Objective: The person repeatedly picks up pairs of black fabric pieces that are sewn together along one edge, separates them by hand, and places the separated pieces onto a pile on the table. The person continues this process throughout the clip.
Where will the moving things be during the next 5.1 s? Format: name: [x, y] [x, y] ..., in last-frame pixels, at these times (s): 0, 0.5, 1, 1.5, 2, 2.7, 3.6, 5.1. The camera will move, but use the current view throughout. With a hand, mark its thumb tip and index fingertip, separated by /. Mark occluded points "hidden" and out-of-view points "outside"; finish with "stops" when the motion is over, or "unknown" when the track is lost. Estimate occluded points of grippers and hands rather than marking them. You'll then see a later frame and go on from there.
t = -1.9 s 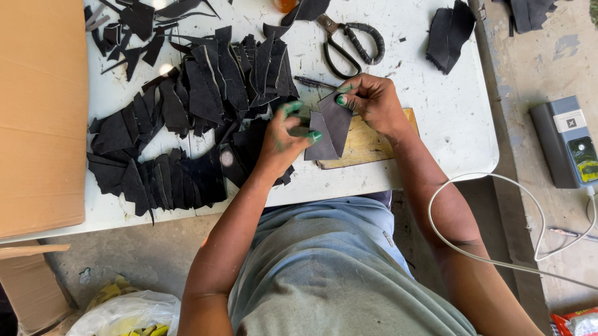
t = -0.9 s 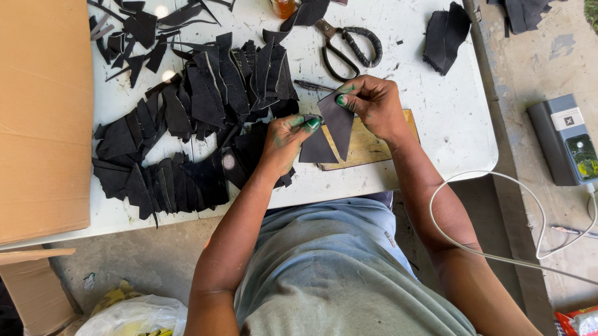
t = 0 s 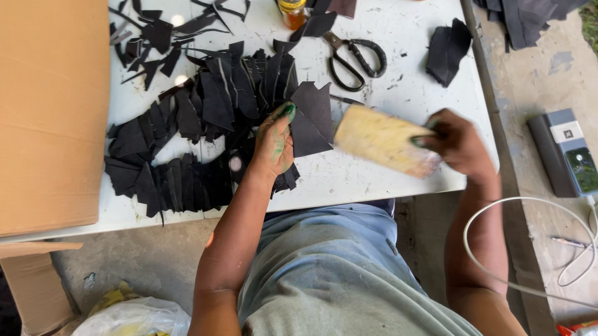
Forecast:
yellowish rectangular board: [388, 140] [360, 140] [384, 139] [390, 143] stops
kite-shaped black fabric piece: [318, 107] [327, 105] [321, 121] [331, 151] [385, 122] [357, 130] [324, 181] [367, 121]
triangular black fabric piece: [306, 136] [306, 157] [312, 152] [315, 171] [140, 165] [149, 181] stops
oblong notched black fabric piece: hidden hidden hidden hidden hidden hidden [263, 154] [340, 136]
left hand: [287, 114]/[291, 106] [292, 117]/[312, 116] [301, 130]/[302, 123] [317, 142]/[324, 143] [107, 145]/[100, 141] [178, 210]/[166, 194] [271, 186]/[275, 165] [342, 124]/[344, 114]
right hand: [419, 141]/[425, 128] [384, 131]/[383, 118] [408, 128]/[407, 115] [335, 135]/[334, 123] [394, 105]/[397, 102] [370, 123]/[369, 109] [322, 175]/[313, 166] [376, 111]/[378, 99]

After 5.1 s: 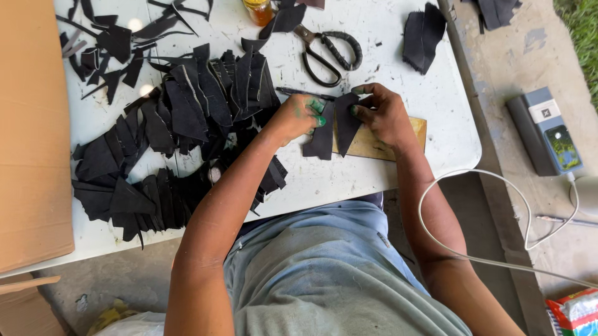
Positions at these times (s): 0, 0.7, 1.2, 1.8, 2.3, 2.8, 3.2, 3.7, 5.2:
yellowish rectangular board: [374, 140] [374, 140] [374, 140] [386, 136] [333, 135] [368, 141] [388, 140] stops
kite-shaped black fabric piece: [347, 119] [350, 119] [341, 122] [300, 123] [308, 105] [309, 119] [322, 118] [327, 118] [330, 128]
oblong notched black fabric piece: [321, 136] [326, 129] [319, 139] [282, 138] [290, 161] [291, 139] [300, 130] [302, 127] [303, 142]
left hand: [322, 124]/[323, 113] [324, 118]/[326, 97] [335, 121]/[336, 112] [267, 101]/[287, 101] [278, 97]/[306, 99] [293, 119]/[301, 107] [303, 147]/[307, 112] [307, 140]/[296, 106] [305, 137]/[296, 110]
right hand: [354, 109]/[355, 96] [357, 106]/[360, 98] [354, 104]/[354, 95] [376, 169]/[379, 108] [332, 164]/[323, 125] [355, 171]/[353, 115] [324, 142]/[329, 99] [323, 141]/[323, 117] [323, 139]/[322, 121]

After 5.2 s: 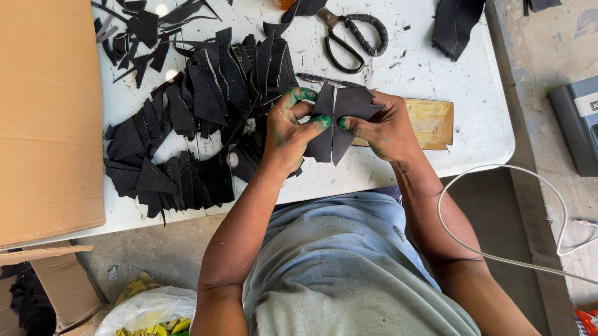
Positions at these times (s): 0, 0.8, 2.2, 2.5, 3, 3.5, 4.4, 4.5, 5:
kite-shaped black fabric piece: [350, 112] [351, 135] [373, 86] [365, 101] [354, 102] [354, 98] [354, 96] [348, 90] [352, 87]
oblong notched black fabric piece: [322, 126] [326, 146] [342, 96] [335, 114] [326, 117] [323, 108] [322, 105] [319, 102] [322, 97]
left hand: [324, 121]/[316, 93] [328, 117]/[329, 112] [339, 120]/[335, 92] [333, 137]/[336, 118] [325, 140]/[330, 108] [323, 134]/[314, 100] [325, 142]/[322, 103] [324, 136]/[319, 97] [328, 131]/[315, 101]
right hand: [343, 123]/[343, 105] [349, 117]/[352, 109] [356, 125]/[355, 111] [356, 137]/[354, 135] [353, 139]/[349, 136] [347, 131]/[355, 138] [349, 134]/[349, 128] [348, 132]/[354, 130] [344, 129]/[352, 128]

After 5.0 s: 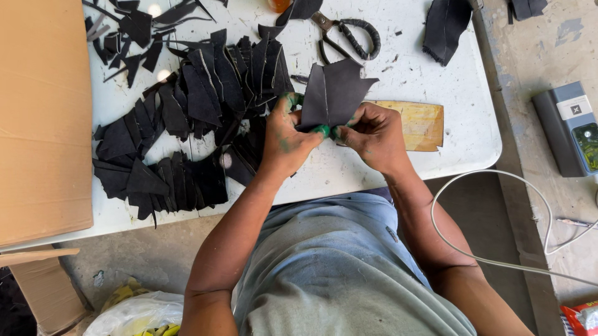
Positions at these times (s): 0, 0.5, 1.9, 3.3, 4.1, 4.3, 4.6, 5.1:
kite-shaped black fabric piece: [345, 89] [389, 111] [365, 113] [369, 108] [367, 132] [366, 134] [369, 106] [374, 106]
oblong notched black fabric piece: [315, 98] [370, 109] [352, 120] [352, 113] [353, 128] [353, 131] [354, 119] [356, 117]
left hand: [321, 132]/[308, 102] [350, 134]/[349, 111] [343, 144]/[346, 122] [343, 145]/[348, 121] [343, 145]/[346, 125] [344, 144]/[346, 127] [342, 145]/[348, 121] [343, 143]/[348, 120]
right hand: [337, 130]/[345, 129] [406, 125]/[419, 97] [370, 126]/[365, 123] [378, 139]/[372, 135] [364, 101]/[360, 98] [368, 106]/[361, 103] [374, 125]/[369, 125] [373, 140]/[368, 137]

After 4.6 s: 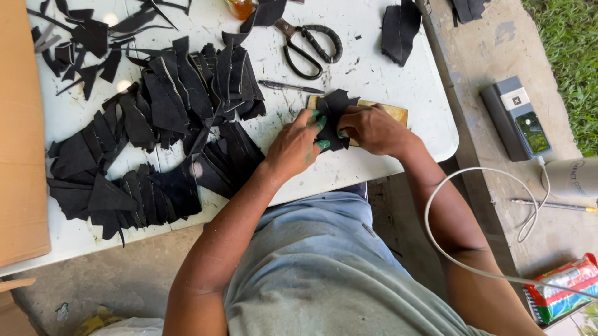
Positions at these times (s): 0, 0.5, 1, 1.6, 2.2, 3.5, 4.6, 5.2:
kite-shaped black fabric piece: [339, 108] [343, 108] [344, 116] [340, 108] [336, 112] [408, 30] stops
oblong notched black fabric piece: [326, 121] [327, 120] [327, 125] [315, 119] [308, 118] [387, 42] stops
narrow black fabric strip: hidden hidden hidden hidden hidden [237, 160] [235, 190] [260, 171]
curved tapered black fabric piece: hidden hidden hidden hidden hidden hidden [255, 163] [346, 105]
left hand: [317, 148]/[321, 124] [318, 146]/[321, 123] [322, 144]/[316, 112] [315, 123]/[308, 108] [316, 143]/[307, 123] [232, 195]/[245, 168] [232, 170]/[234, 166] [258, 155]/[248, 143]
right hand: [345, 127]/[341, 126] [346, 141]/[341, 138] [356, 154]/[351, 142] [358, 153]/[373, 122] [333, 132]/[337, 134] [274, 181]/[272, 167] [253, 160]/[251, 150] [350, 110]/[350, 104]

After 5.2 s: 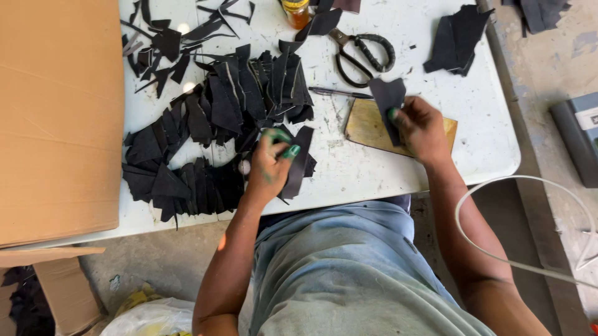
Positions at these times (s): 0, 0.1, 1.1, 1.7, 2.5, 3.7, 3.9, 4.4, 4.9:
narrow black fabric strip: [298, 163] [313, 156] [351, 145] [347, 148] stops
curved tapered black fabric piece: [389, 105] [388, 114] [391, 107] [368, 134] [378, 133] [367, 136] stops
left hand: [297, 148]/[289, 136] [311, 145]/[311, 133] [348, 154]/[350, 126] [342, 156]/[341, 125] [345, 161]/[344, 129] [344, 160]/[342, 128] [344, 160]/[343, 126] [344, 161]/[342, 127] [343, 162]/[345, 143]
right hand: [393, 110]/[393, 104] [391, 119]/[392, 114] [397, 119]/[413, 82] [382, 139]/[382, 122] [389, 122]/[387, 112] [379, 124]/[381, 118] [379, 128]/[381, 118] [376, 125]/[381, 117] [381, 148]/[387, 125]

